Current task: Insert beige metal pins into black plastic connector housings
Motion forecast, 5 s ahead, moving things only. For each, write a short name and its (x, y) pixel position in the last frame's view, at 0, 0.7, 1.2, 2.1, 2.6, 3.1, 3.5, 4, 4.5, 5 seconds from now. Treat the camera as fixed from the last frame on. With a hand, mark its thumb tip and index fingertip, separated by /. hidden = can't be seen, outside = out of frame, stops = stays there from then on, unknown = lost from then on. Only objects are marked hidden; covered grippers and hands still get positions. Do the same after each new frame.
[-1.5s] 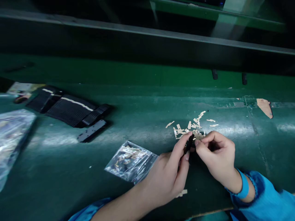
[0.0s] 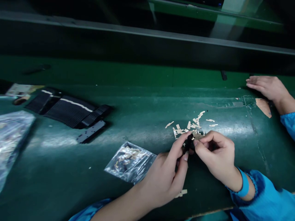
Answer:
left hand: (184, 156)/(191, 132) (184, 157)/(195, 135) (186, 157)/(196, 134) (184, 156)/(193, 133) (185, 156)/(193, 133) (186, 156)/(194, 133) (187, 154)/(190, 132) (188, 145)/(190, 148) (189, 151)/(185, 170) (188, 150)/(184, 168)
right hand: (197, 142)/(201, 149) (198, 143)/(202, 146) (198, 145)/(202, 146) (195, 143)/(197, 146) (196, 141)/(197, 140) (199, 142)/(199, 144) (197, 139)/(199, 137) (192, 144)/(196, 146) (193, 143)/(194, 147) (194, 143)/(196, 144)

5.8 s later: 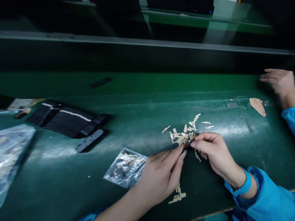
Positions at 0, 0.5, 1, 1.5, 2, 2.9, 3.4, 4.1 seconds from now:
black plastic housing: (186, 147) (184, 147) (182, 148) (180, 146) (182, 147) (181, 153) (183, 157) (185, 169)
left hand: (181, 156)/(189, 145) (184, 152)/(184, 165) (184, 155)/(188, 138) (182, 145)/(176, 162) (182, 148)/(181, 164) (184, 148)/(180, 164) (186, 152)/(182, 166) (188, 163)/(177, 177)
right hand: (189, 143)/(192, 147) (192, 140)/(193, 144) (192, 141)/(194, 145) (191, 147)/(192, 142) (191, 147)/(192, 151) (183, 154)/(191, 159) (194, 146)/(197, 148) (191, 159)/(190, 145)

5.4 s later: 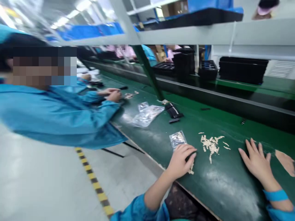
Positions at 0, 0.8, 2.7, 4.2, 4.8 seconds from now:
beige-backed metal contact strip: hidden (192, 169) (211, 155) stops
left hand: (194, 154)/(197, 152) (191, 178)/(189, 166) (215, 151)/(212, 155) (206, 149)/(210, 154) (204, 147)/(207, 152)
right hand: (240, 148)/(245, 140) (193, 167)/(193, 163) unknown

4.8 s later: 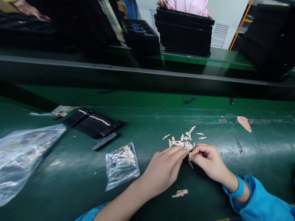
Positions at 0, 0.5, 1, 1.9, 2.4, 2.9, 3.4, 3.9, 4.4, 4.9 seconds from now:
left hand: (181, 154)/(187, 156) (187, 155)/(189, 160) (185, 154)/(186, 161) (195, 166)/(194, 160) (194, 161)/(195, 150) (194, 160)/(192, 152) (188, 154)/(189, 158) (186, 161)/(188, 166) (187, 157)/(188, 162) (189, 158)/(191, 158)

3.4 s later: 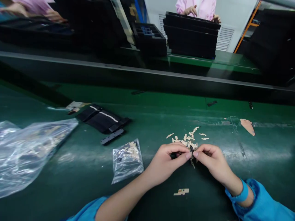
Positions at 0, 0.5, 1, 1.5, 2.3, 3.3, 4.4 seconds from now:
black plastic housing: (112, 136) (112, 136) (112, 136) (112, 136) (112, 136) hidden (190, 153)
black plastic housing: hidden hidden hidden hidden hidden (154, 125) (158, 130)
beige-backed metal contact strip: (192, 152) (193, 155) (193, 153) (193, 154) (195, 164) (198, 156) (196, 148)
left hand: (191, 154)/(192, 158) (189, 160)/(190, 165) (190, 156)/(191, 161) (192, 158)/(194, 158) (191, 156)/(185, 159) (154, 130)/(148, 130) (192, 160)/(192, 142)
right hand: (192, 153)/(195, 160) (193, 156)/(194, 158) (193, 153)/(195, 151) (195, 154)/(195, 157) (193, 163)/(197, 169) (195, 159)/(198, 162) (194, 149)/(197, 151)

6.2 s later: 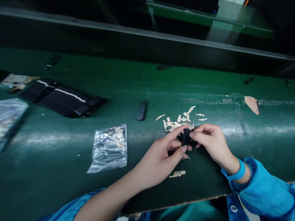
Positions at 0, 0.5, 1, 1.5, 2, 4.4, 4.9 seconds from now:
black plastic housing: (186, 139) (186, 139) (187, 139) (186, 139) (186, 139) (192, 146) (179, 145)
left hand: (186, 147)/(189, 125) (188, 148)/(189, 126) (188, 147)/(188, 126) (188, 147)/(188, 126) (187, 148)/(189, 126) (196, 145)/(197, 130) (188, 140)/(189, 142)
right hand: (188, 134)/(193, 139) (189, 134)/(194, 139) (188, 135)/(194, 138) (189, 136)/(192, 137) (189, 139)/(192, 136) (194, 136)/(196, 136) (190, 138)/(193, 141)

